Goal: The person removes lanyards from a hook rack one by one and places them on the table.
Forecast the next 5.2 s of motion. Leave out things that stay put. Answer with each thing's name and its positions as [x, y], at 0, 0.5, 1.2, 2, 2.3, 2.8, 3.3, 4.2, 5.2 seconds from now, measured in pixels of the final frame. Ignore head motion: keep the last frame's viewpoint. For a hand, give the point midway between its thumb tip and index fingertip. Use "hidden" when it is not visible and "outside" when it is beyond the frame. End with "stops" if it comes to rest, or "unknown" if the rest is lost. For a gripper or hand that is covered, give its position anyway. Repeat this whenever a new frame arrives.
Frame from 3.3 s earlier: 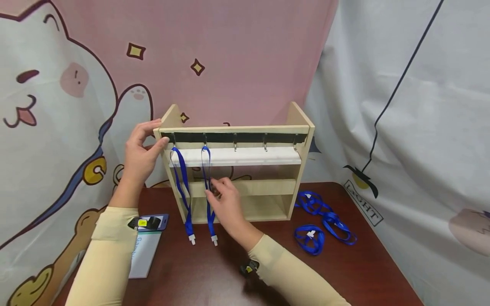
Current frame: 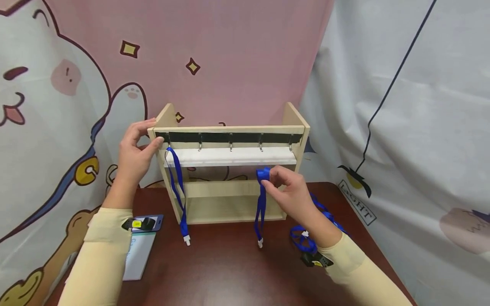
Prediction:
blue lanyard with white clip: [262, 202] [278, 202] [274, 206] [264, 223] [265, 229] [265, 236] [262, 239] [256, 243] [258, 236]
right hand: [271, 183] [288, 185] [288, 194] [278, 221] [280, 225] [283, 231] [277, 232] [267, 244] [258, 228]

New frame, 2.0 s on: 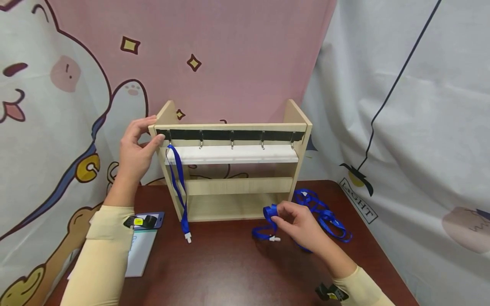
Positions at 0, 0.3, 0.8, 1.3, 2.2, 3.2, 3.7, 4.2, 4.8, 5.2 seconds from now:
blue lanyard with white clip: [268, 224] [268, 230] [267, 236] [263, 238] [257, 242] stops
blue lanyard with white clip: [179, 190] [179, 190] [179, 190] [179, 190] [179, 190] [179, 190] [179, 190] [177, 189] [173, 183] [173, 181]
right hand: [279, 220] [282, 223] [284, 230] [278, 231] [268, 242] [259, 227] [207, 199] [178, 187] [172, 185] [176, 184]

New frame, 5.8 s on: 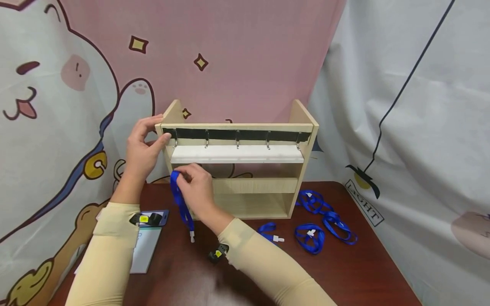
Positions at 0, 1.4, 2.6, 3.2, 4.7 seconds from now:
blue lanyard with white clip: [181, 202] [221, 197] [224, 221] [218, 226] [218, 244]
right hand: [180, 172] [223, 170] [224, 196] [224, 200] [228, 231]

